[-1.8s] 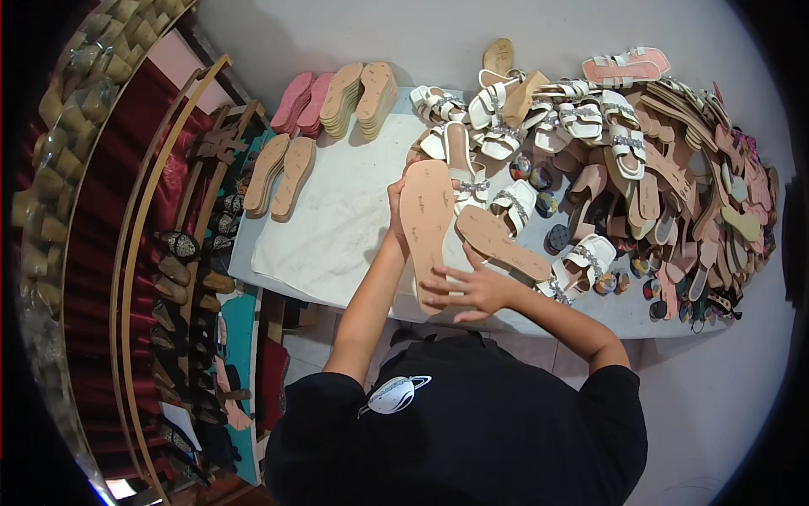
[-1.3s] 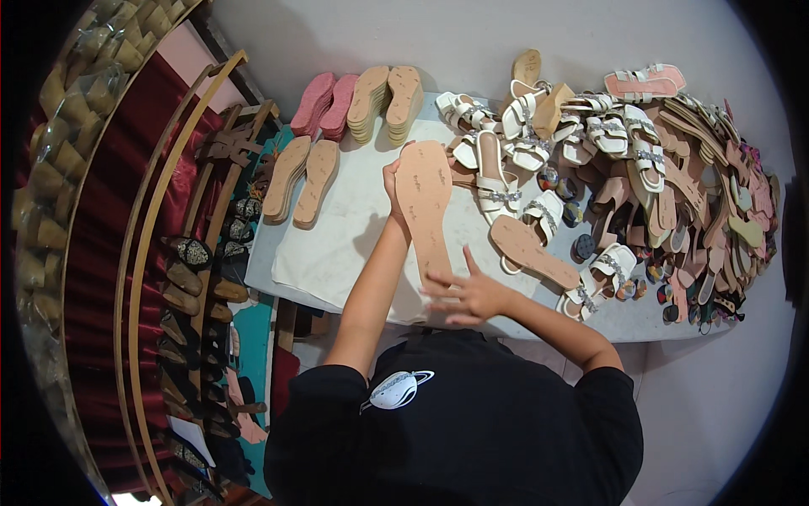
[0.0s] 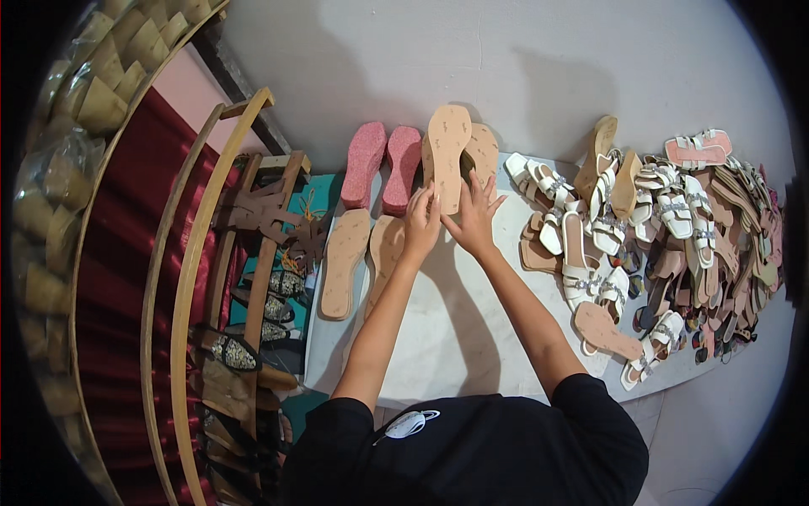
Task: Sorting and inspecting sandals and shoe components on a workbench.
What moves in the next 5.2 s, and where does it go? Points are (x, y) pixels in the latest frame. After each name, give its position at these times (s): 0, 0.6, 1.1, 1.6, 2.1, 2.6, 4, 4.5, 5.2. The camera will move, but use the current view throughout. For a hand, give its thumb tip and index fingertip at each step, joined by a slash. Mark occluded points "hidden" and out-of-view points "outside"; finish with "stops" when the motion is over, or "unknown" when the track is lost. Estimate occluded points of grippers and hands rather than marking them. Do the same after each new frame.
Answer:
tan printed shoe sole: (607, 333) (607, 333) (607, 333) (607, 333) (605, 331) (581, 325) (559, 341) (545, 317) (497, 272)
left hand: (436, 199)/(432, 186) (427, 193)/(423, 182) (445, 217)/(435, 199) (538, 328)/(540, 308) (562, 354)/(565, 334) (560, 311)/(559, 301) (539, 296)/(542, 294) (521, 275)/(524, 272) (468, 238)/(473, 232)

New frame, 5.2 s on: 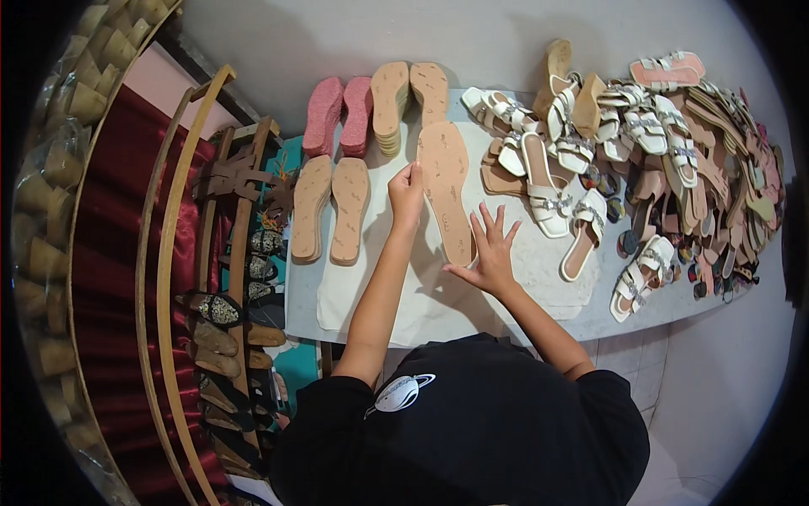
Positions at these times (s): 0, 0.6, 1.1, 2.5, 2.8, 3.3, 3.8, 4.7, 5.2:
tan printed shoe sole: (446, 190) (388, 97) stops
tan printed shoe sole: (709, 147) (709, 147) (709, 147) (709, 147) (709, 147) (709, 147) (709, 147) (709, 147) (703, 170)
left hand: (419, 164)/(425, 160) (373, 137)/(385, 124) (365, 129)/(379, 118) (369, 127)/(377, 123) (381, 131)/(375, 122) (388, 136)/(376, 124) (493, 213)/(491, 196) (666, 246)/(670, 226) (687, 223)/(694, 197)
right hand: (445, 273)/(473, 215) (388, 150)/(412, 117) unknown

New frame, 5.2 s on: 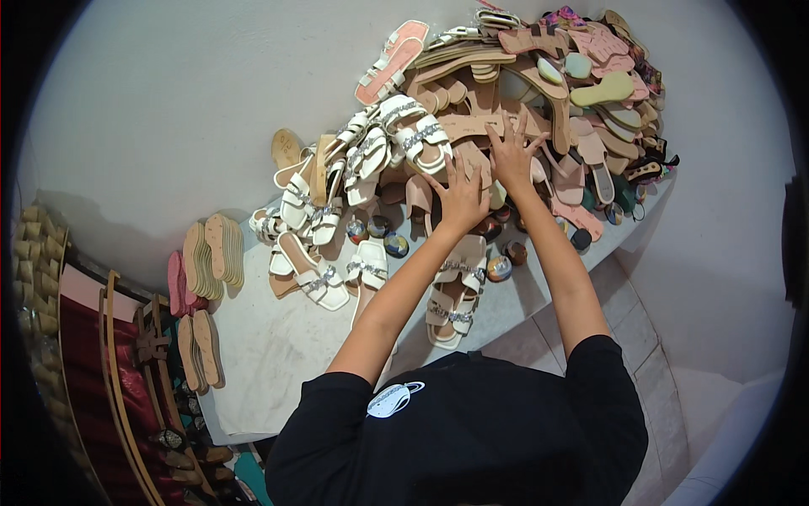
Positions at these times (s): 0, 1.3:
tan printed shoe sole: (480, 126) (467, 216)
left hand: (488, 197)/(477, 165) (447, 206)/(444, 213)
right hand: (494, 149)/(490, 127) (459, 290)/(451, 267)

